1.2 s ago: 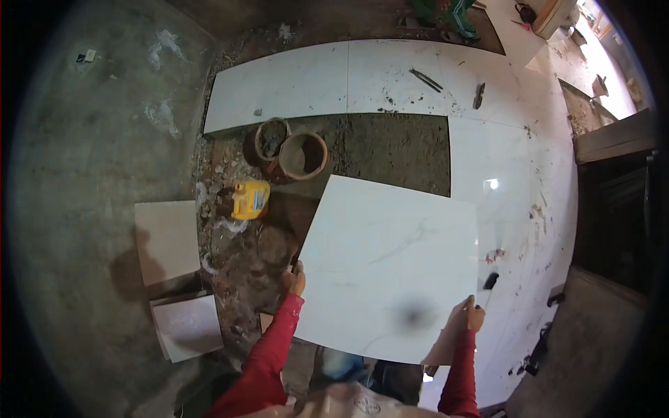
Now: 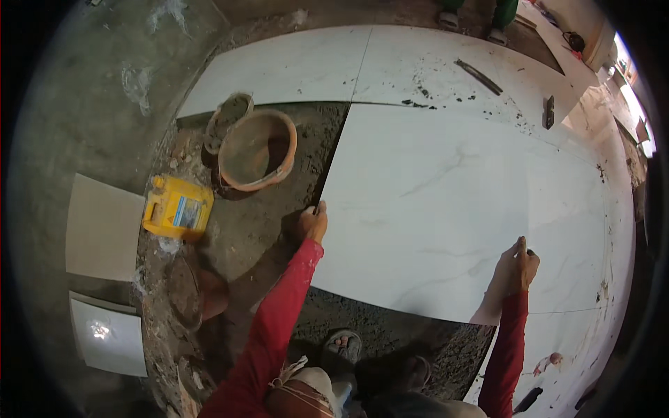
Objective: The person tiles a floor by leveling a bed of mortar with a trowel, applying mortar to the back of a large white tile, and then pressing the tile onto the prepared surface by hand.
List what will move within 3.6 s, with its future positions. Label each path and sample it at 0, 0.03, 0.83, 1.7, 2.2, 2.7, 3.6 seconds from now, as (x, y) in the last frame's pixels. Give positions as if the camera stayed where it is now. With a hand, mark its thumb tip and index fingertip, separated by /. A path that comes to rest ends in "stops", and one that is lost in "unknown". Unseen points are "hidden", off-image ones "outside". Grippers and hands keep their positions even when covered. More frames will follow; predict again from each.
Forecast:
large white marble-patterned tile: (429, 207) (427, 206) (418, 202) (426, 205) (419, 196) stops
left hand: (322, 200)/(322, 212) (322, 201)/(322, 212) (318, 200)/(316, 208) (324, 195)/(309, 207) (392, 222)/(383, 195) (391, 182)/(380, 156) (336, 214)/(337, 204)
right hand: (524, 237)/(519, 262) (524, 237)/(519, 262) (515, 235)/(509, 254) (535, 225)/(541, 242) (492, 215)/(502, 203) unknown

